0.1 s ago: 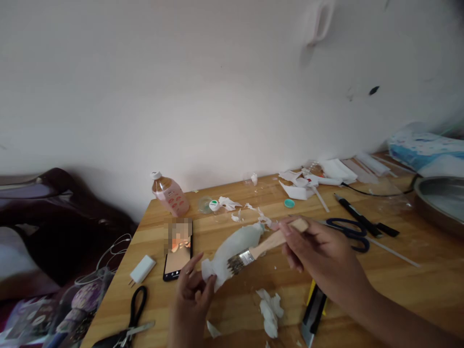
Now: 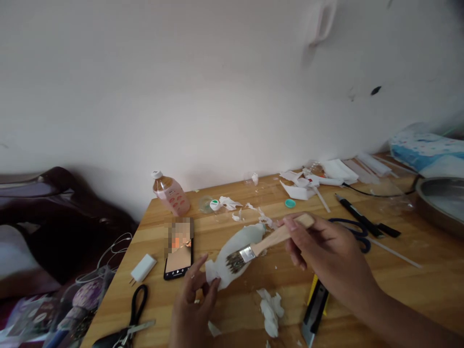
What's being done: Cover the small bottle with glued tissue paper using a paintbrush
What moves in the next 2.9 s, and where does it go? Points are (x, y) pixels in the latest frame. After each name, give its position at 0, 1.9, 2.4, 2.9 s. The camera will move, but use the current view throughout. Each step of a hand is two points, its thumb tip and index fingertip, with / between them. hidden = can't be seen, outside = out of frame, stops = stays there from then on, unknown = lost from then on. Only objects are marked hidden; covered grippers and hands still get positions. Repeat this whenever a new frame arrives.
small bottle wrapped in white tissue: (238, 251) (244, 252) (245, 251) (249, 249)
wooden-handled paintbrush: (270, 241) hidden (278, 247) (277, 257)
left hand: (214, 276)/(202, 257) (208, 273)/(216, 250) (204, 276)/(218, 251) (203, 273)/(218, 250)

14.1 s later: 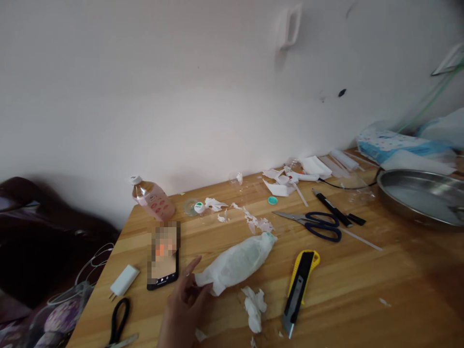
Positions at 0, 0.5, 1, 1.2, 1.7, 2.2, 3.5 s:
small bottle wrapped in white tissue: (238, 262) (240, 261) (237, 264) (238, 263) (243, 257) (238, 262) (246, 258)
left hand: (208, 281)/(196, 258) (204, 281)/(197, 261) (199, 295)/(199, 274) (207, 295)/(204, 272) (205, 289)/(211, 282) (202, 291)/(209, 285) (224, 288)/(221, 288)

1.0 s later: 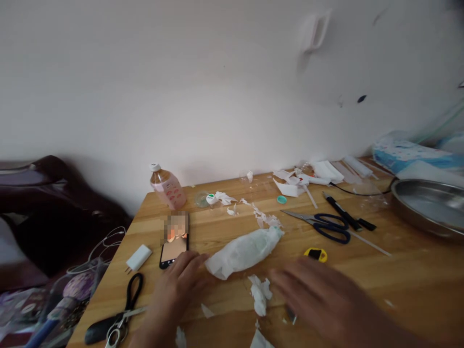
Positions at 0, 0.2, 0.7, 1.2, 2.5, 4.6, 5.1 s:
small bottle wrapped in white tissue: (245, 251) (247, 249) (252, 246) (247, 250) (254, 247) (264, 249) (271, 253)
yellow and black utility knife: (314, 257) (314, 257) (314, 257) (314, 257) (314, 257) (314, 257) (306, 274)
left hand: (209, 275)/(209, 256) (215, 277)/(214, 255) (213, 271)/(220, 265) (211, 272)/(218, 267) (232, 271)/(229, 272) (235, 271)/(238, 276) (236, 283)/(241, 275)
right hand: (273, 292)/(256, 281) (231, 278)/(221, 271) (228, 270)/(224, 272) (267, 268)/(255, 259) (295, 288)/(282, 289) (324, 306)/(302, 296) (335, 288)/(317, 265)

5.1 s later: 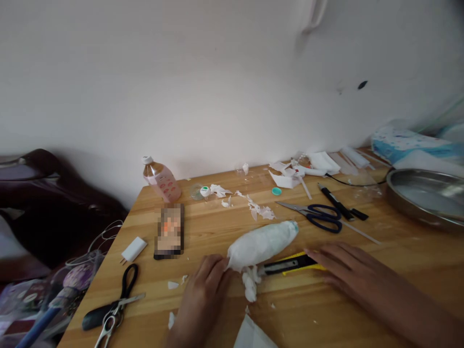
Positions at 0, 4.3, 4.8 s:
small bottle wrapped in white tissue: (262, 244) (255, 237) (257, 234)
left hand: (226, 272)/(232, 265) (218, 266)/(226, 256) (229, 258)/(233, 256)

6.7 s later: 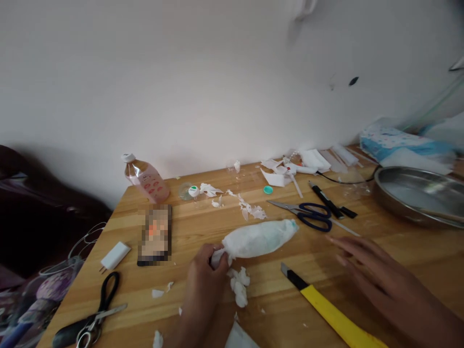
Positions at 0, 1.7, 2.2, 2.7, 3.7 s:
small bottle wrapped in white tissue: (259, 239) (273, 242) (305, 246) (311, 244) (309, 244)
left hand: (227, 254)/(229, 251) (248, 266)/(255, 266) (286, 284)/(297, 275) (286, 285)/(296, 276) (286, 296)/(295, 282)

